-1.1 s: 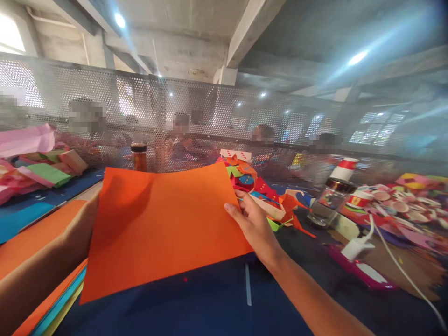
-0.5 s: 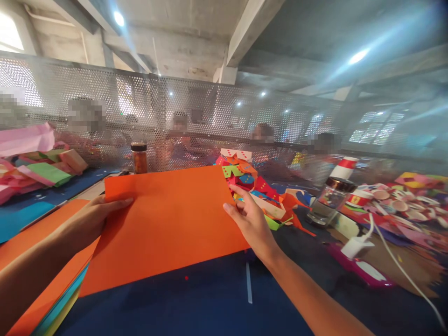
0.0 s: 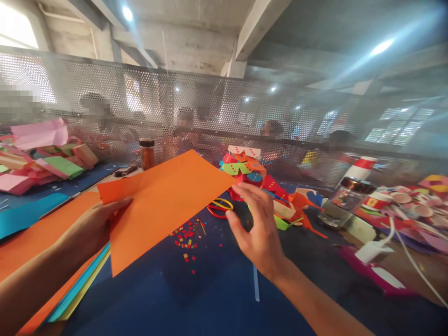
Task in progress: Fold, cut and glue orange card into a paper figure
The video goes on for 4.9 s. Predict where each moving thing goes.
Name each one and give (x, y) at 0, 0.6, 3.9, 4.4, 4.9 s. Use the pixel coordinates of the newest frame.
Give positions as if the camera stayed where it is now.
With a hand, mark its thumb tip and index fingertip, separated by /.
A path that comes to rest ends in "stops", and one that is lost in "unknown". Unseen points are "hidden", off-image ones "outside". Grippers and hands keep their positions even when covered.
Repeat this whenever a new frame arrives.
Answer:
orange card sheet: (162, 201) (172, 231) (151, 275) (156, 267) (152, 264)
left hand: (132, 205)/(141, 197) (149, 225)/(151, 216) unknown
right hand: (231, 212)/(232, 189) (201, 251)/(185, 248) (206, 312)/(204, 314) (210, 296)/(210, 276) (240, 298)/(228, 291)

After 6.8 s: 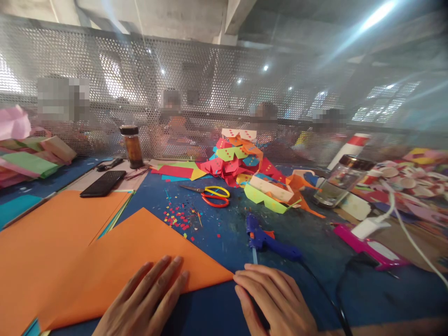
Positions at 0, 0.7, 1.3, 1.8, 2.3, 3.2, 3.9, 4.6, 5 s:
left hand: outside/(186, 276) outside/(186, 278) outside/(187, 280) outside/(190, 279) outside/(192, 280) outside/(190, 285) outside/(187, 291) outside/(186, 295) outside/(191, 298)
right hand: (247, 283)/(234, 281) (247, 285)/(234, 280) (253, 286)/(237, 279) (254, 285)/(238, 280) (253, 286)/(237, 279) (205, 315)/(196, 288) (194, 313)/(193, 290) (203, 282)/(198, 286) (219, 283)/(209, 282)

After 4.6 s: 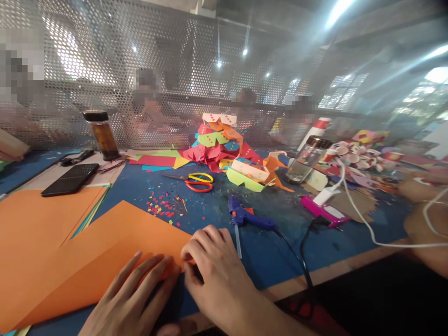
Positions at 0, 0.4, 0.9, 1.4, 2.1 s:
left hand: (180, 331)/(175, 274) (177, 328)/(181, 275) (179, 333)/(179, 277) (174, 329)/(175, 276) (142, 333)/(156, 283)
right hand: (191, 261)/(187, 264) (206, 258)/(197, 259) (224, 253)/(208, 254) (200, 275)/(182, 277) (202, 272)/(183, 274)

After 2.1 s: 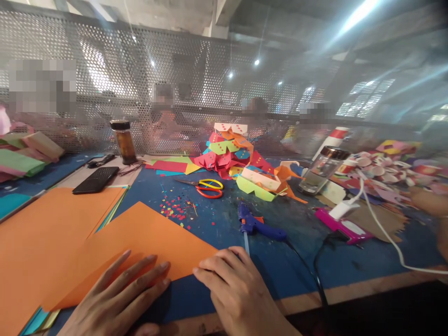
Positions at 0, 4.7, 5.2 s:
right hand: (211, 275)/(193, 275) (210, 276)/(196, 276) (212, 259)/(198, 246)

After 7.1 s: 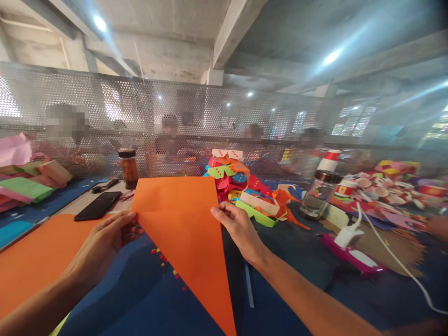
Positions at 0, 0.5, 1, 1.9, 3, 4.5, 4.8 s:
orange card sheet: (186, 229) (186, 229) (187, 226) (170, 307) (171, 266) stops
left hand: (142, 215)/(141, 216) (142, 217)/(140, 216) (138, 216)/(132, 211) (118, 313)/(123, 297) (127, 296)/(112, 304) (115, 323)/(135, 300) outside/(136, 300)
right hand: (211, 208)/(219, 219) (212, 208)/(216, 216) (214, 204)/(218, 212) (221, 283)/(211, 281) (210, 273)/(222, 281) stops

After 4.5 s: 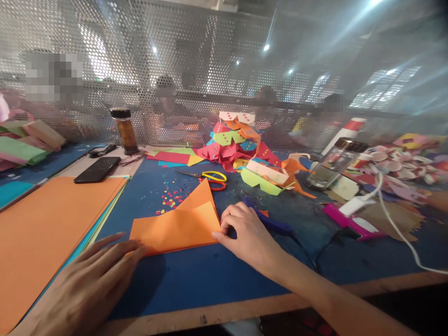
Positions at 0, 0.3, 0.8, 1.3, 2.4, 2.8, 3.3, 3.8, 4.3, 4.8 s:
left hand: (128, 270)/(145, 253) (133, 282)/(146, 253) (140, 291)/(150, 253) (145, 295)/(153, 255) (158, 295)/(163, 256) (156, 291)/(162, 254) (158, 294)/(163, 254) (151, 298)/(160, 254) (146, 300)/(158, 254) (154, 290)/(167, 255)
right hand: (215, 234)/(227, 237) (215, 233)/(226, 237) (215, 233)/(226, 236) (217, 231)/(225, 236) (181, 243)/(183, 244) (169, 246)/(174, 246) (189, 246)/(187, 243) (215, 242)/(210, 239) (236, 239)/(225, 239) (224, 245)/(210, 248)

